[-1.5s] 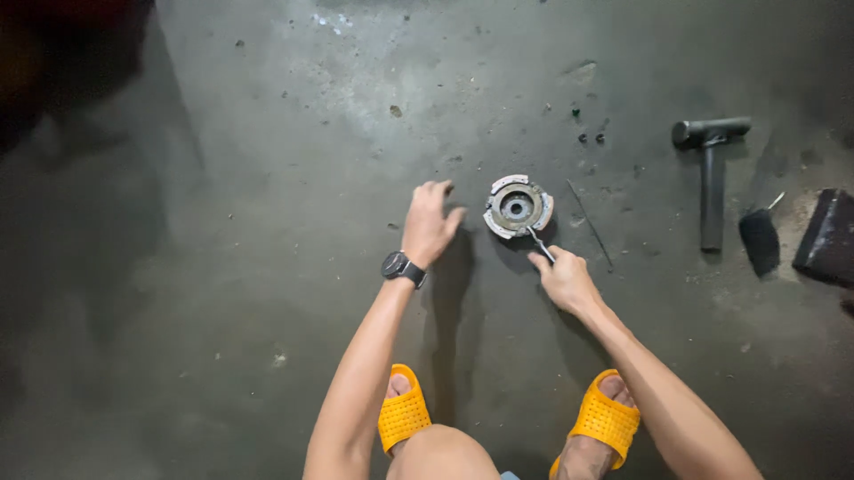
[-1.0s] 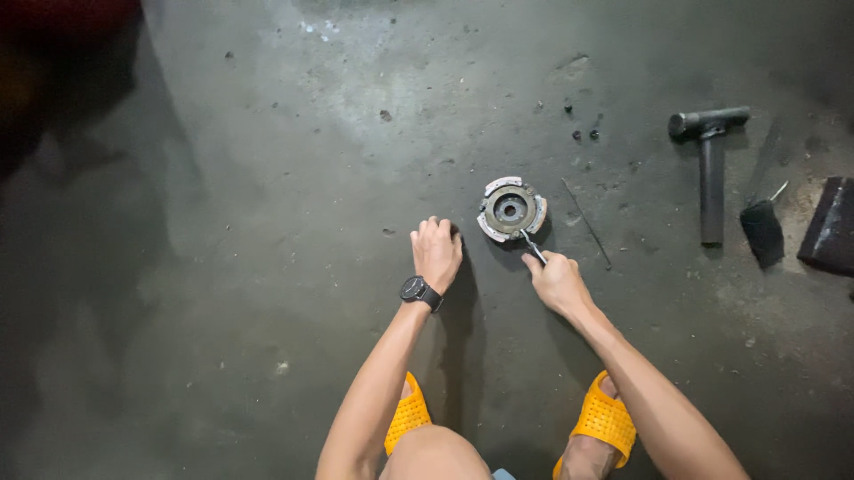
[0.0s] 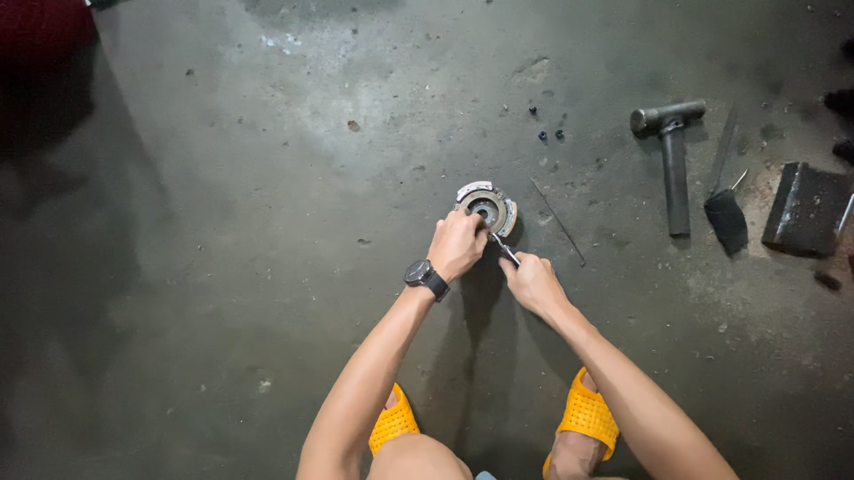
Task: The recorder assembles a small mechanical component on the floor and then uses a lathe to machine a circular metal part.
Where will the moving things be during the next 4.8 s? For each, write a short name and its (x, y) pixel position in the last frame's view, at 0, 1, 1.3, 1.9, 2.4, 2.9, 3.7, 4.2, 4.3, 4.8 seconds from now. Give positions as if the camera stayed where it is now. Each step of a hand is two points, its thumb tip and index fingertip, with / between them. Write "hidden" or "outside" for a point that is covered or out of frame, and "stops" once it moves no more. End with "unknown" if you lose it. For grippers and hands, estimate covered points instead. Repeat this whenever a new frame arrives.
left hand: (484, 230)/(480, 228) (484, 232)/(478, 227) (483, 247)/(480, 228) (482, 232)/(479, 227) (482, 246)/(479, 230) (473, 252)/(480, 233) stops
right hand: (503, 260)/(510, 265) (503, 261)/(510, 266) (502, 261)/(511, 265) (503, 262)/(512, 266) (502, 262)/(514, 268) (520, 251)/(523, 264) (513, 234)/(534, 232) (514, 245)/(529, 249) (517, 250)/(525, 255) (518, 243)/(540, 244)

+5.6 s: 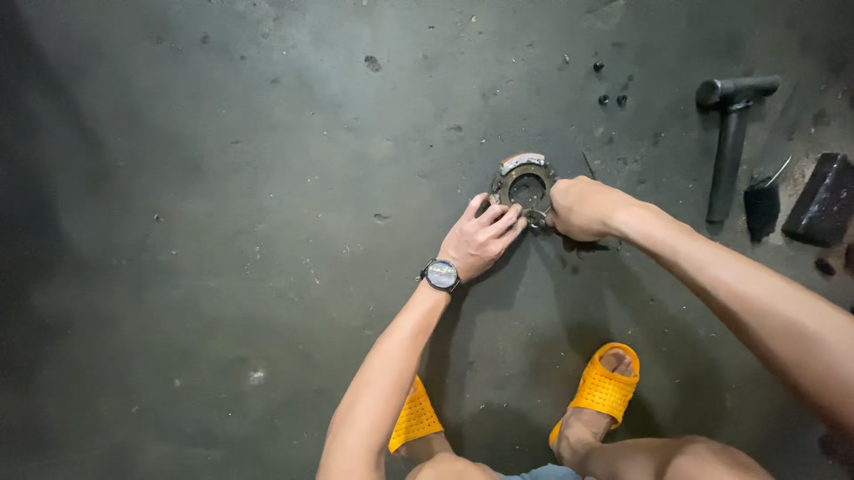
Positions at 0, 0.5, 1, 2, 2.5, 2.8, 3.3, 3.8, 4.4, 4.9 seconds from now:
round metal clutch assembly: (527, 189) (526, 189) (526, 190) (526, 191) (527, 191) (527, 190) (528, 196) (545, 212) (534, 210) (504, 198)
metal pliers: (547, 221) (549, 225) (549, 220) (545, 225) (552, 233) (547, 226) (547, 218) (708, 170) (755, 162) (755, 162)
left hand: (506, 238)/(522, 218) (508, 238)/(523, 217) (506, 236)/(522, 218) (508, 239)/(522, 218) (507, 240)/(522, 220) (507, 241)/(521, 221) (481, 248)/(502, 213) (534, 242)/(531, 191) (538, 242)/(532, 175) (515, 226)/(501, 162)
right hand: (554, 220)/(570, 217) (554, 222)/(567, 224) (552, 220)/(570, 223) (556, 226)/(570, 228) (565, 233)/(567, 236) (563, 231)/(567, 235) (561, 238)/(565, 231) (737, 208)/(742, 201) (608, 223)/(614, 221) (626, 157)/(654, 127)

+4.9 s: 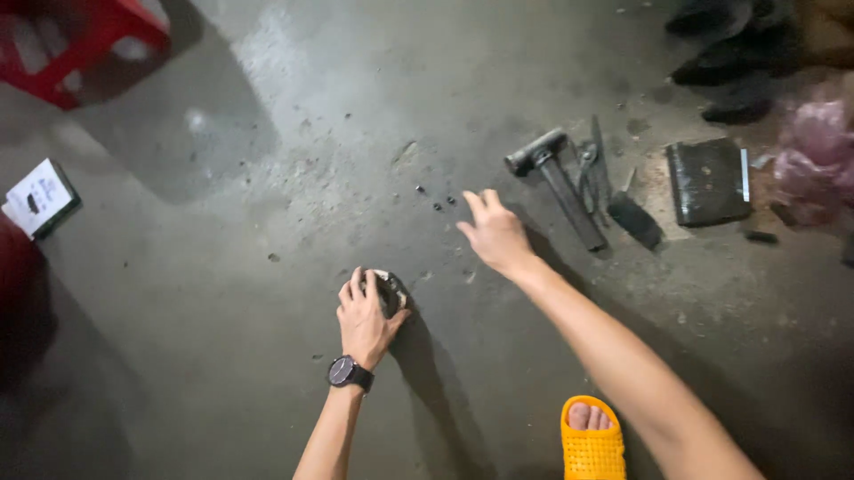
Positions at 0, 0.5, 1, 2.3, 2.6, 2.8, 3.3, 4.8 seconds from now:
small black rubber bushings: (436, 200) (420, 188) (492, 127) hidden hidden hidden hidden hidden
right hand: (461, 225)/(469, 195) (419, 196)/(422, 185) (483, 135)/(493, 119) unknown

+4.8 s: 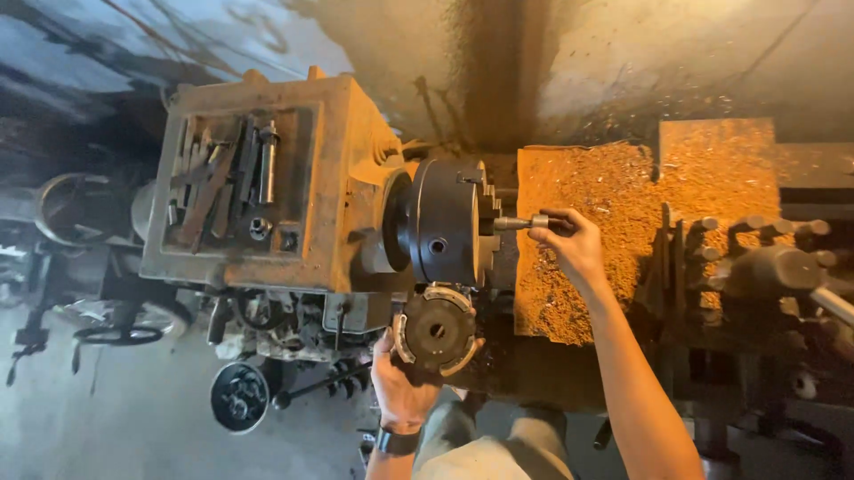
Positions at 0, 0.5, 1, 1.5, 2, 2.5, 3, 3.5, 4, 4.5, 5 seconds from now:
round metal clutch assembly: (436, 331) (469, 315) (570, 302) (544, 227) (534, 221) (540, 225) (535, 226) (531, 226) (526, 227) (531, 215) (524, 217)
metal spacer sleeve: (542, 221) (514, 221) (514, 221) (514, 221) hidden hidden hidden hidden hidden hidden hidden
steel nut: (259, 228) (259, 228) (259, 228) (259, 228) (259, 228) (259, 228) (259, 228) (284, 190) (564, 229) (551, 231) (558, 226)
left hand: (390, 329)/(416, 306) (424, 315)/(450, 289) (581, 358)/(557, 301) (506, 326)/(492, 322) (528, 260)/(532, 194) (525, 237)/(528, 200) (529, 231)/(525, 210) (534, 258)/(535, 221) (520, 257)/(529, 200) stops
right hand: (535, 232)/(540, 212) (537, 293)/(531, 260) (589, 316)/(563, 279) (548, 238)/(557, 199) (541, 222)/(535, 205) (546, 238)/(547, 199) (294, 220)/(286, 201) (290, 203)/(294, 183) (562, 230)/(565, 216) (552, 228)/(548, 216) (557, 222)/(552, 221)

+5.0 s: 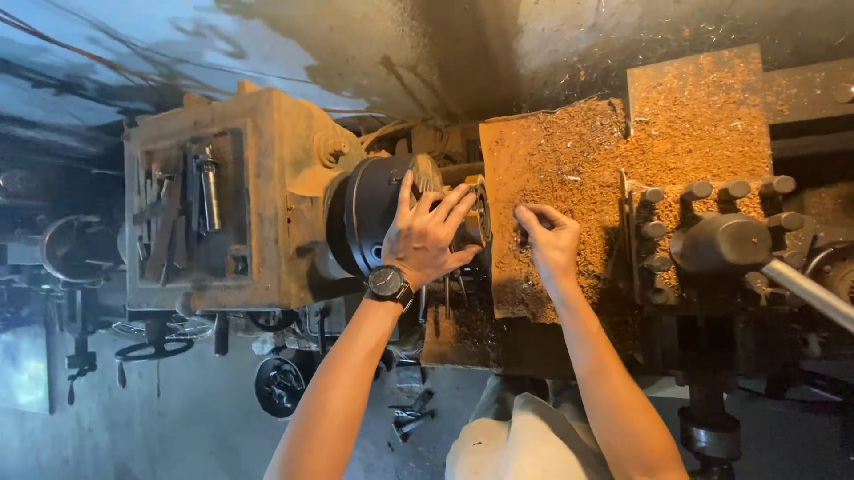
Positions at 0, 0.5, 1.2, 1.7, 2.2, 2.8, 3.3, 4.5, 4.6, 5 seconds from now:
round metal clutch assembly: (474, 213) (477, 211) (475, 214) (475, 212) (478, 212) (480, 209) (485, 210) stops
steel nut: (522, 213) (490, 209) (489, 209) (491, 205) (492, 200) (488, 200) (496, 197) (510, 227) (521, 225) (481, 205)
left hand: (477, 251)/(470, 192) (475, 251)/(472, 192) (478, 251)/(471, 191) (477, 252)/(471, 191) (479, 251)/(471, 191) (478, 253)/(471, 193) (479, 254)/(474, 194) (475, 277)/(471, 241) (474, 341)/(475, 314) (467, 260)/(458, 200)
right hand: (519, 210)/(516, 208) (489, 220)/(488, 199) (492, 210)/(490, 204) (493, 211)/(491, 199) (491, 208)/(492, 193) (490, 206)/(492, 196) (491, 209)/(493, 197) (510, 225)/(505, 223) (517, 225)/(514, 219) (485, 218)/(485, 199)

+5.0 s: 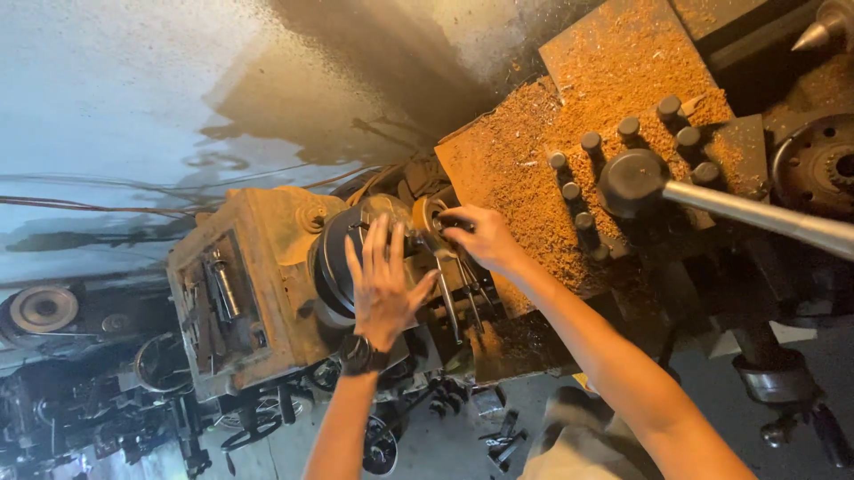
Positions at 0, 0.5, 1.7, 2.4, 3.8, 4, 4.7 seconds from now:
round metal clutch assembly: (431, 224) (425, 229) (412, 228) (430, 219) (422, 236) stops
metal wrench: hidden hidden hidden (475, 244) (479, 244) (477, 246) (483, 315)
left hand: (435, 276)/(401, 227) (444, 261)/(414, 211) (417, 243)/(404, 219) (443, 251)/(410, 212) (450, 259)/(420, 212) (451, 260)/(420, 212) (368, 371)/(349, 378)
right hand: (449, 232)/(445, 215) (446, 211)/(454, 217) (548, 393)/(543, 381) (479, 245)/(480, 255) (483, 255)/(477, 246) (479, 252)/(478, 266) (494, 336)/(488, 332)

